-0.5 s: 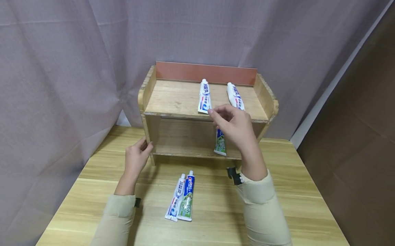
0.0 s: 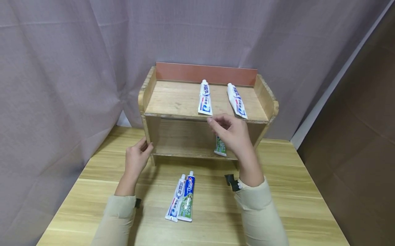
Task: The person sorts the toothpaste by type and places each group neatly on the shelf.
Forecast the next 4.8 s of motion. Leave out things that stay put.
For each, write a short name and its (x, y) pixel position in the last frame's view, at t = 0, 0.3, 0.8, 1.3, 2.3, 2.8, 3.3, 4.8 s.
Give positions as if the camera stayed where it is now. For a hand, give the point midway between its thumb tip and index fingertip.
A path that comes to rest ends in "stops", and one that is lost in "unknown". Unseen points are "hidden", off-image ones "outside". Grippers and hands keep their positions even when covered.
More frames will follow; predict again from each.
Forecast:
right hand: (216, 121) (215, 129) (211, 141) (209, 148) (207, 163) (204, 171) (202, 175) (199, 188)

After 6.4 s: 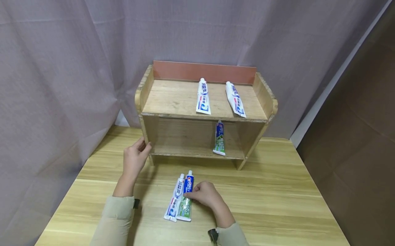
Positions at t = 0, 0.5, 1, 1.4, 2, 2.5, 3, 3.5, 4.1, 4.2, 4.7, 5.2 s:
blue and green toothpaste tube: (186, 197) (187, 197) (188, 197) (189, 197) (193, 198) (193, 197) (193, 198) (194, 197) stops

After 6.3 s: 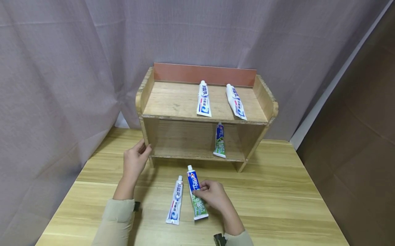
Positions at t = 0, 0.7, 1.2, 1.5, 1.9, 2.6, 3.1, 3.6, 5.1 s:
blue and green toothpaste tube: (196, 193) (197, 190) (198, 187) (198, 186) (198, 182) (198, 177) (198, 173) (198, 168) (196, 157)
right hand: (202, 190) (203, 186) (204, 184) (204, 183) (205, 180) (204, 175) (205, 170) (205, 165) (204, 154)

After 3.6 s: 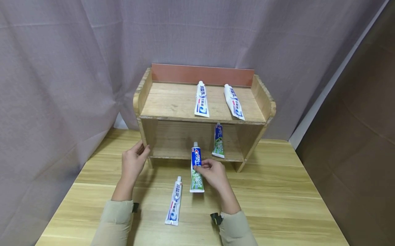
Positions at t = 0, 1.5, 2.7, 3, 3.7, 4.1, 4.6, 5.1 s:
blue and green toothpaste tube: (197, 168) (195, 158) (195, 146) stops
right hand: (203, 165) (202, 155) (201, 143) (202, 144) (203, 144) (203, 145) (206, 149) (203, 168)

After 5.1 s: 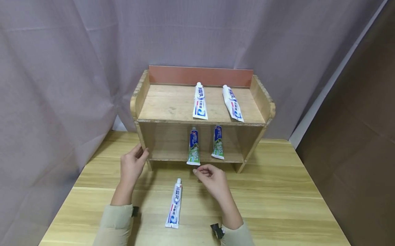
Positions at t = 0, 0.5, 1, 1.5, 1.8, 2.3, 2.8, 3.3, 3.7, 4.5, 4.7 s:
right hand: (202, 171) (196, 184) (189, 195) (184, 205) (182, 206) (182, 207) (183, 207) (184, 207) (184, 206) (185, 202) (184, 200)

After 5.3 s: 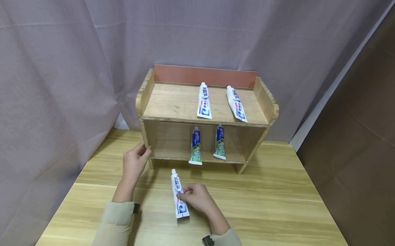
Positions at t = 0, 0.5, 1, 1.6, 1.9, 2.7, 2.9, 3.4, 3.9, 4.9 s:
white toothpaste tube with blue lettering: (179, 195) (179, 191) (180, 189) (181, 187) (182, 185) (181, 177) (180, 174) (179, 168) (178, 163) (178, 154)
right hand: (186, 194) (187, 191) (188, 189) (188, 187) (190, 186) (189, 177) (188, 174) (186, 168) (186, 164) (186, 155)

